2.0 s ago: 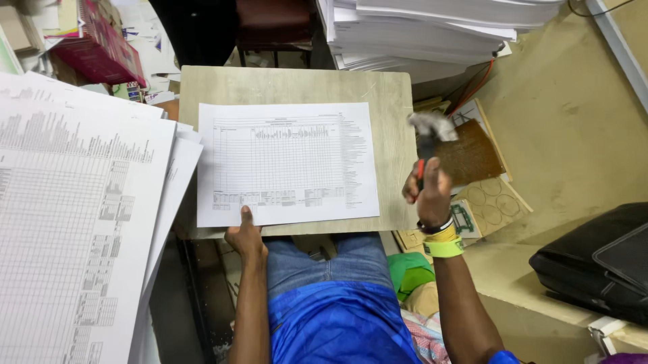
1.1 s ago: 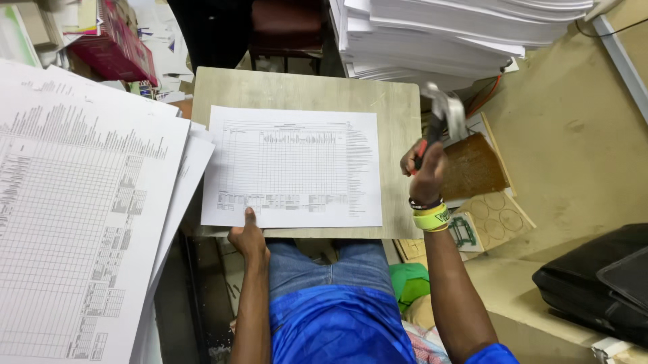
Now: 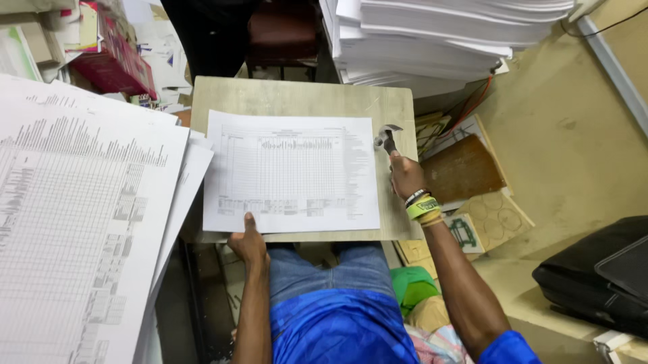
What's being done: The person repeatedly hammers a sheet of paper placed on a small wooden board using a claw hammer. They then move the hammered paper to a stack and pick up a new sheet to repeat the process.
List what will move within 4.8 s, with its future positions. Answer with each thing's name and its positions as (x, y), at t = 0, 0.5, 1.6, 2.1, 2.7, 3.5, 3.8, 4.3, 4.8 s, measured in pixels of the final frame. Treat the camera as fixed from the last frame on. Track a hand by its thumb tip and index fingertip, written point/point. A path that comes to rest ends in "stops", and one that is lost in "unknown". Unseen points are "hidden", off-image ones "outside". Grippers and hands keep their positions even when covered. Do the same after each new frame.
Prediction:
claw hammer with black and orange handle: (391, 150) (402, 186) (390, 228) (429, 203) (469, 146) (430, 146) (400, 183) (448, 212) (400, 230)
right hand: (392, 154)/(389, 175) (412, 199)/(400, 215) (394, 240)/(391, 257) (440, 218)/(418, 233) (476, 171)/(440, 170) (438, 160)/(418, 178) (409, 200)/(399, 222) (435, 228)/(415, 232) (406, 240)/(399, 262)

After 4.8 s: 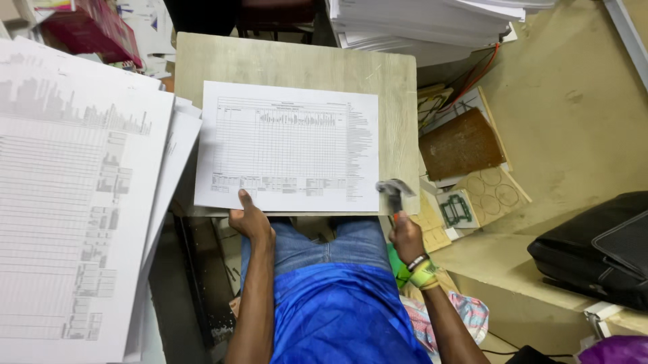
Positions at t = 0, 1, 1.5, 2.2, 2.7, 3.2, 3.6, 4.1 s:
claw hammer with black and orange handle: (395, 204) (429, 188) (426, 175) (423, 178) (425, 176) (440, 215) (435, 208) (436, 202)
printed form with full-page grid: (289, 148) hidden hidden (66, 150) (92, 137) stops
right hand: (401, 214)/(393, 236) (406, 190)/(411, 194) (405, 178)/(409, 184) (402, 181)/(404, 185) (403, 181)/(407, 186) (423, 216)/(420, 220) (416, 213)/(416, 213) (417, 208)/(414, 209)

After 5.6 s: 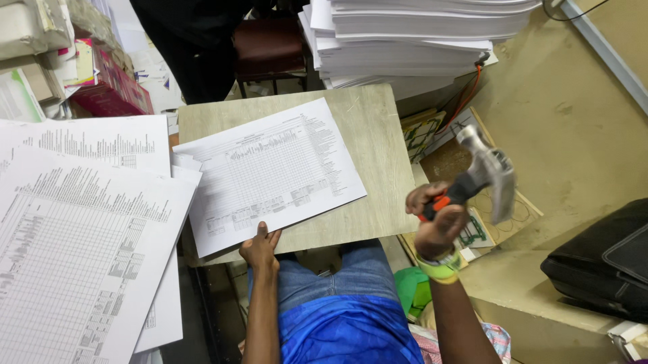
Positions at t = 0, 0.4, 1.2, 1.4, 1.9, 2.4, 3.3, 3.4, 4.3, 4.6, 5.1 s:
claw hammer with black and orange handle: (466, 186) (449, 173) (427, 152) (441, 188) (376, 181) (365, 155) (375, 135) (423, 121) (468, 192) (395, 209) (443, 193)
printed form with full-page grid: (268, 174) (269, 175) (275, 192) (276, 190) (275, 188) (276, 191) (277, 192) (272, 191) stops
left hand: (263, 225)/(263, 230) (265, 228)/(262, 231) (262, 244)/(260, 246) (263, 246)/(261, 248) (264, 245)/(263, 246) (265, 247)/(261, 248) (264, 247)/(263, 248) (260, 248)/(258, 248) stops
right hand: (462, 209)/(435, 185) (443, 191)/(422, 189) (440, 171)/(414, 176) (436, 199)/(417, 181) (376, 189)/(377, 204) (362, 162)/(367, 170) (391, 149)/(378, 167) (435, 149)/(408, 151) (463, 219)/(436, 205) (403, 226)/(389, 243) (446, 217)/(416, 220)

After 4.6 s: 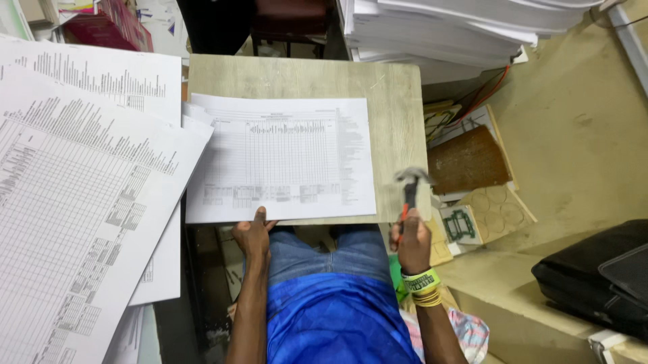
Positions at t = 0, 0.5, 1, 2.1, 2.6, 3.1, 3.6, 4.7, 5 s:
claw hammer with black and orange handle: (410, 195) (468, 185) (478, 163) (375, 134) (380, 146) (472, 211) (425, 187) (412, 194) (426, 202)
printed form with full-page grid: (280, 159) (278, 159) (280, 157) (281, 158) (281, 157) (343, 115) outside (44, 233) (44, 233)
left hand: (261, 217)/(256, 216) (258, 217)/(256, 217) (260, 216)/(258, 217) (264, 214)/(262, 215) (261, 211)/(257, 210) (337, 122)/(332, 116) outside/(17, 344) (221, 234)/(253, 244) outside
right hand: (416, 213)/(399, 228) (469, 210)/(434, 209) (484, 193)/(440, 190) (382, 139)/(370, 167) (391, 150)/(379, 176) (477, 221)/(454, 230) (432, 196)/(411, 212) (419, 203)/(400, 219) (431, 215)/(411, 230)

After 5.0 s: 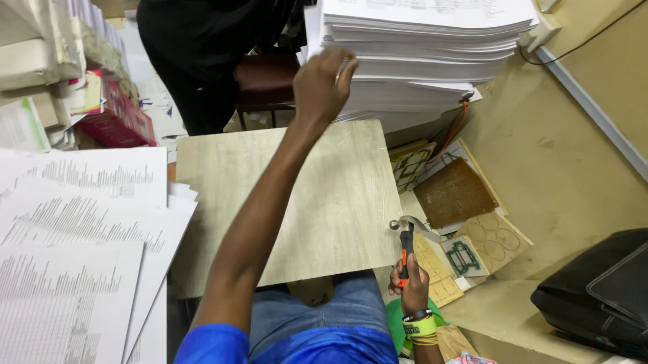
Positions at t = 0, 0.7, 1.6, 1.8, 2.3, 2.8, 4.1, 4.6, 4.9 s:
claw hammer with black and orange handle: (407, 243) (427, 252) (421, 255) (419, 259) (416, 258) (440, 239) (439, 224) (354, 219) (426, 153)
printed form with short table: (430, 9) (419, 10) (283, 187) (309, 237) (283, 229) (268, 220) stops
left hand: (357, 60)/(354, 57) (347, 32)/(350, 37) (235, 183)/(237, 186) (276, 254)/(278, 258) (258, 262)/(262, 276) (268, 268)/(255, 271) (270, 266)/(263, 271) (268, 264)/(269, 278) (268, 264)/(270, 280)
right hand: (413, 255)/(398, 272) (431, 266)/(414, 281) (427, 269)/(410, 284) (427, 274)/(409, 290) (421, 281)/(398, 279) (440, 258)/(413, 243) (439, 242)/(411, 224) (355, 224)/(354, 244) (428, 177)/(397, 173)

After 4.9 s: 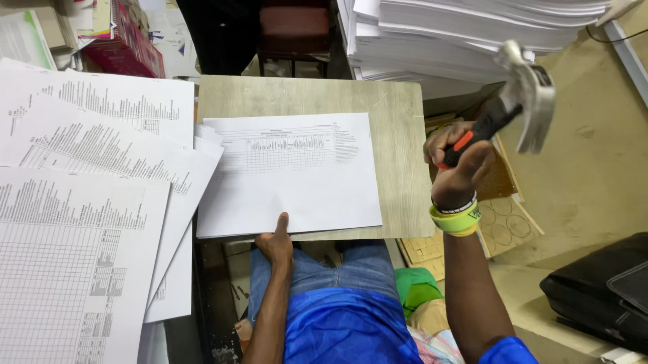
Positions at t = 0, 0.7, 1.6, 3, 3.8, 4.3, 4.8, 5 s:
claw hammer with black and orange handle: (491, 119) (381, 146) (385, 185) (446, 233) (439, 140) (442, 151) (412, 225) (430, 195)
right hand: (491, 147)/(449, 139) (390, 144)/(381, 169) (390, 191)/(386, 206) (421, 227)/(402, 242) (458, 158)/(423, 169) (455, 165)/(423, 175) (386, 247)/(399, 245) (447, 206)/(419, 221)

